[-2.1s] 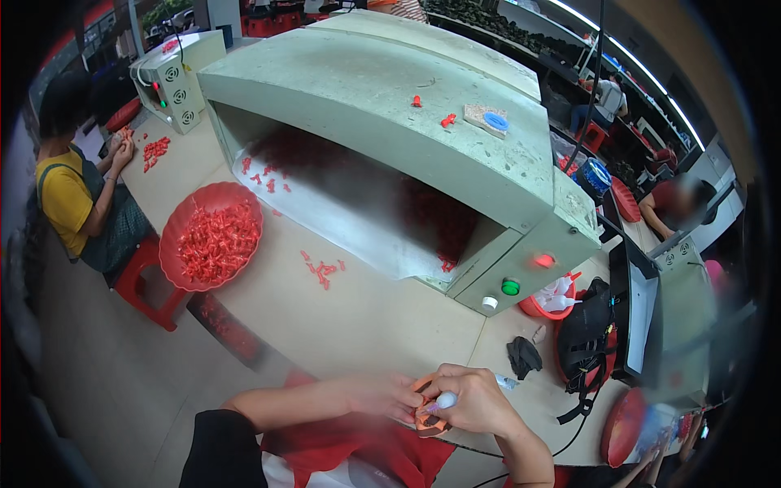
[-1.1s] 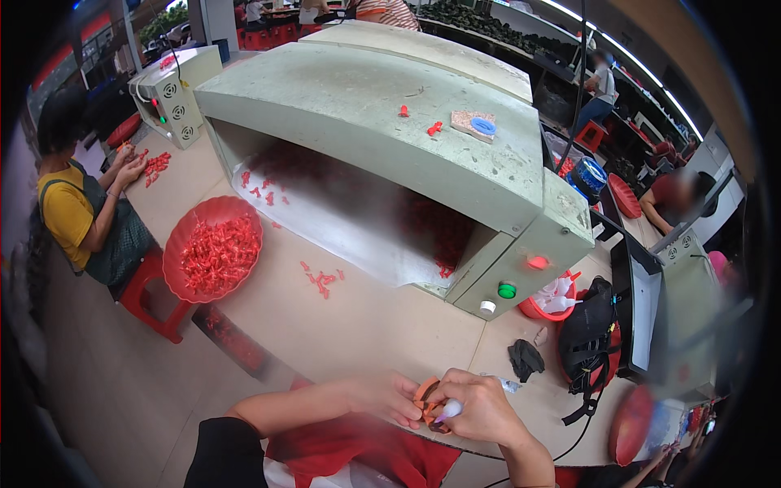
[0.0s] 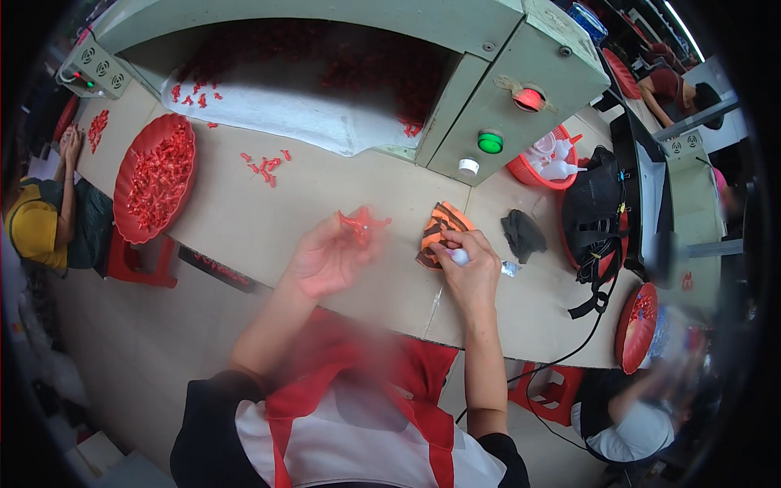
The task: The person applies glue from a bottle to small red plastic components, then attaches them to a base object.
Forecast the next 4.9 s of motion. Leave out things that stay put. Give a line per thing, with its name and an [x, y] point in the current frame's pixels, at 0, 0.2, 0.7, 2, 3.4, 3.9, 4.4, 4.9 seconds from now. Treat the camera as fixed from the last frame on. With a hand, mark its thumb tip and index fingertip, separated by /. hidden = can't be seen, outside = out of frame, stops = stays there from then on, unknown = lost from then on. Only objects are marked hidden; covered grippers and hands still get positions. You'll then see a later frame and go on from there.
white glue bottle with purple nozzle: [458, 256] [442, 250] [415, 276] [478, 253] [474, 244] [485, 255] [492, 320] [460, 338]
orange and brown striped cloth: [444, 232] [444, 232] [391, 252] [469, 217] stops
red plastic toy figure: hidden hidden hidden hidden hidden [330, 133] [413, 240] [401, 252]
left hand: [329, 216]/[366, 210] [337, 211]/[371, 208] [380, 257]/[402, 227] [335, 217]/[378, 210] [285, 61]/[278, 50] [321, 131]/[333, 124] [404, 256]/[413, 216] [392, 264]/[402, 231]
right hand: [442, 245]/[450, 235] [428, 251]/[441, 235] [397, 271]/[408, 247] [461, 241]/[468, 233] [463, 233]/[467, 228] [462, 249]/[470, 236] [473, 316]/[500, 287] [436, 324]/[453, 305]

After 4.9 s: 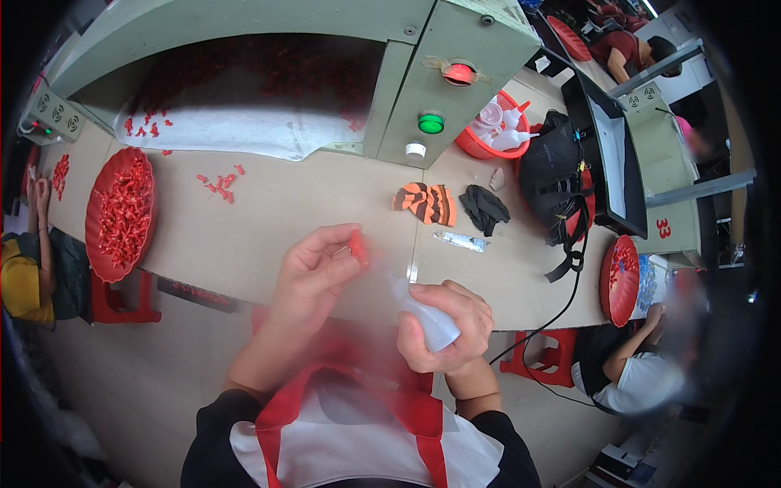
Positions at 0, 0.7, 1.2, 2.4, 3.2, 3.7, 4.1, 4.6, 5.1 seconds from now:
white glue bottle with purple nozzle: [428, 321] [427, 321] [429, 317] [356, 299] [352, 238] [350, 209] [362, 275] [374, 289] [373, 281]
red plastic toy figure: [358, 246] [357, 247] [357, 246] [301, 240] [260, 252] [276, 231] [311, 237] [321, 245] [307, 263]
small red plastic limb piece: hidden hidden hidden hidden hidden [301, 203] [322, 244] hidden hidden
left hand: [351, 260]/[356, 227] [347, 258]/[354, 225] [347, 259]/[355, 226] [288, 251]/[298, 221] [250, 258]/[256, 230] [265, 236]/[271, 211] [305, 247]/[307, 222] [317, 258]/[322, 236] [300, 265]/[304, 252]
right hand: [403, 311]/[415, 290] [400, 312]/[411, 291] [411, 309]/[418, 282] [338, 293]/[340, 264] [337, 89]/[338, 72] [314, 203]/[314, 203] [336, 256]/[332, 246] [349, 266]/[346, 256] [344, 276]/[343, 266]

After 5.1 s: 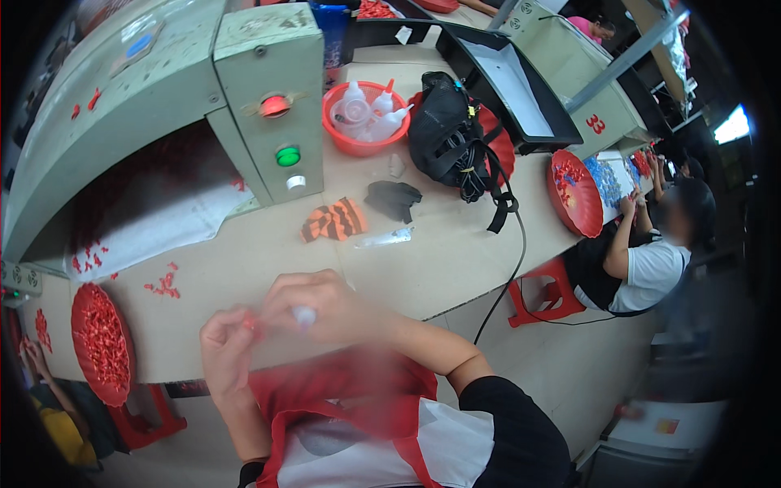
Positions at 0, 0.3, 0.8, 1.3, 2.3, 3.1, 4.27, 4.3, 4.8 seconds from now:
white glue bottle with purple nozzle: [304, 316] [313, 309] [313, 302] [305, 306] [308, 293] [306, 285] [308, 295] [302, 302] [291, 311]
orange and brown striped cloth: [334, 221] [334, 221] [334, 221] [334, 221] [334, 221] [334, 221] [270, 297] [261, 297] [269, 306]
red plastic toy figure: [250, 323] [259, 331] [274, 314] [272, 311] [278, 310] [279, 305] [258, 300] [252, 300] [256, 312]
left hand: [245, 327]/[243, 315] [249, 328]/[251, 310] [266, 314]/[267, 305] [264, 313]/[264, 300] [266, 312]/[276, 292] [261, 305]/[277, 286] [242, 307]/[254, 285] [245, 310]/[253, 286] [267, 319]/[254, 298]
right hand: [278, 323]/[271, 315] [287, 323]/[280, 317] [297, 309]/[290, 303] [292, 306]/[287, 300] [293, 300]/[286, 291] [290, 292]/[285, 286] [295, 296]/[285, 284] [290, 301]/[279, 289] [289, 314]/[275, 300]

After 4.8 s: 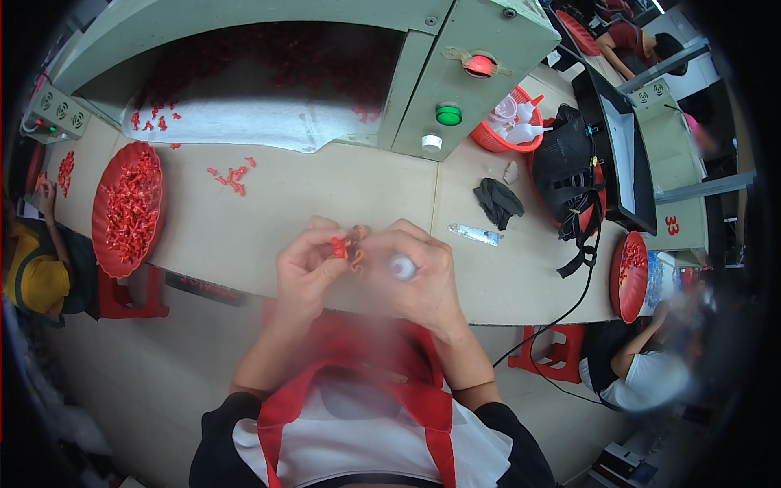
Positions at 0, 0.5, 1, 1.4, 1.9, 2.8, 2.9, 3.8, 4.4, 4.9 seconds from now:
white glue bottle with purple nozzle: [402, 267] [439, 254] [424, 254] [416, 252] [416, 256] [473, 192] stops
orange and brown striped cloth: [356, 249] [430, 213] stops
red plastic toy figure: [338, 249] [343, 246] [345, 248] [344, 248] [346, 253] [342, 228] [331, 217] [332, 199] [304, 209] [301, 203]
small red plastic limb piece: hidden [355, 234] [357, 239] [357, 238] [358, 242] [350, 212] [339, 203] [340, 186] [312, 196] [309, 190]
left hand: [347, 260]/[344, 233] [327, 248]/[353, 228] [329, 250]/[358, 233] [327, 251]/[356, 233] [328, 256]/[355, 237] [322, 227]/[340, 207] [317, 221]/[337, 202] [315, 204]/[334, 185] [291, 213]/[315, 192] [286, 208]/[311, 187]
right hand: [373, 266]/[368, 246] [409, 241]/[409, 231] [392, 249]/[388, 239] [382, 247]/[379, 237] [382, 250]/[379, 241] [615, 253]/[654, 243] outside/[626, 487] [596, 466]/[619, 468] outside outside

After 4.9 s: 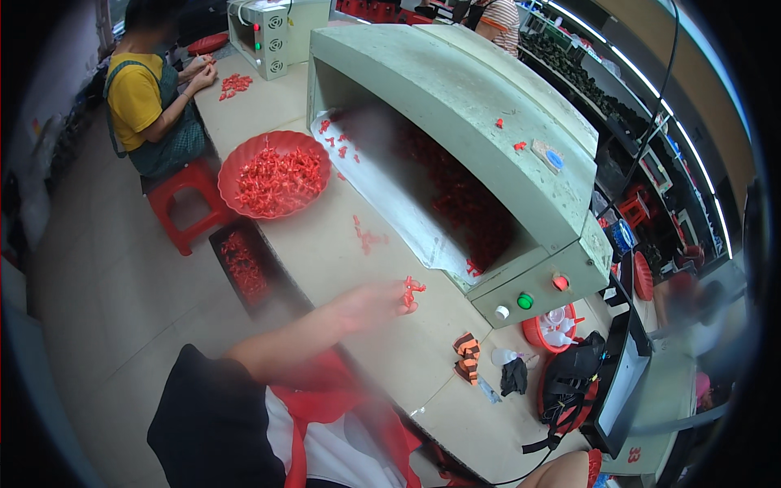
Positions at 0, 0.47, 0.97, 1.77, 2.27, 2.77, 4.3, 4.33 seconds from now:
red plastic toy figure: [409, 292] [407, 288] [409, 285] [415, 332] [409, 328] [414, 344] [399, 318] [401, 319]
small red plastic limb piece: [420, 288] [417, 283] [420, 280] [428, 331] [420, 327] [430, 343] hidden hidden
left hand: [400, 286]/[419, 287] [398, 282]/[417, 283] [397, 281]/[418, 282] [405, 323]/[427, 327] [401, 321]/[420, 326] [404, 333]/[423, 336] [397, 326]/[408, 314] [398, 327]/[408, 315]
right hand: outside outside outside [449, 347]/[455, 336] [440, 349]/[442, 340] stops

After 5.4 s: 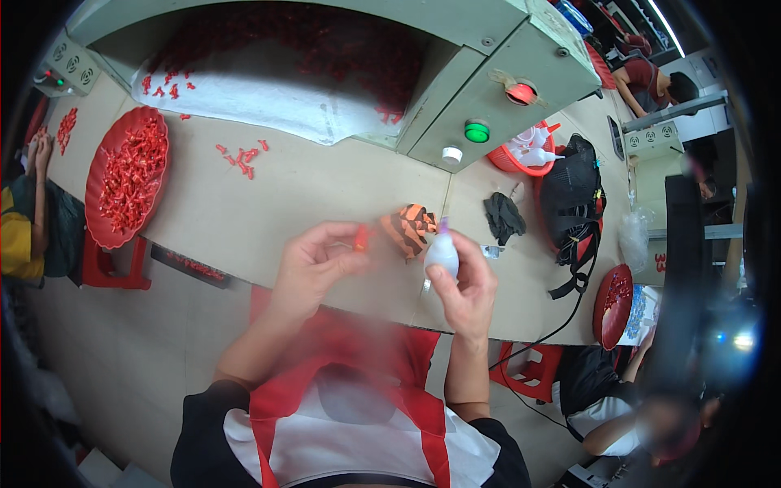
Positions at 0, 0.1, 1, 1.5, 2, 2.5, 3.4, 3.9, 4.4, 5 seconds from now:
white glue bottle with purple nozzle: [441, 257] [432, 269] [418, 313] [419, 315] [421, 310] [332, 198] [387, 261] [401, 276] [399, 266] [393, 259]
red plastic toy figure: [361, 238] [357, 233] [349, 238] [351, 238] [351, 238] [272, 227] [318, 242] [338, 251] [339, 250] [343, 259]
small red plastic limb piece: hidden hidden hidden hidden hidden hidden [331, 252] [349, 260] hidden hidden
left hand: [360, 254]/[362, 228] [358, 255]/[357, 224] [354, 259]/[350, 228] [354, 258]/[352, 228] [355, 258]/[354, 227] [280, 246]/[272, 218] [318, 258]/[315, 225] [333, 265]/[337, 240] [333, 264]/[341, 237] [334, 268]/[343, 247]
right hand: [429, 267]/[443, 233] [415, 281]/[435, 244] [405, 306]/[416, 281] [407, 308]/[414, 285] [407, 302]/[418, 280] [321, 207]/[326, 191] [336, 264]/[342, 254] [353, 272]/[365, 264] [352, 269]/[370, 260] [343, 280]/[373, 258]

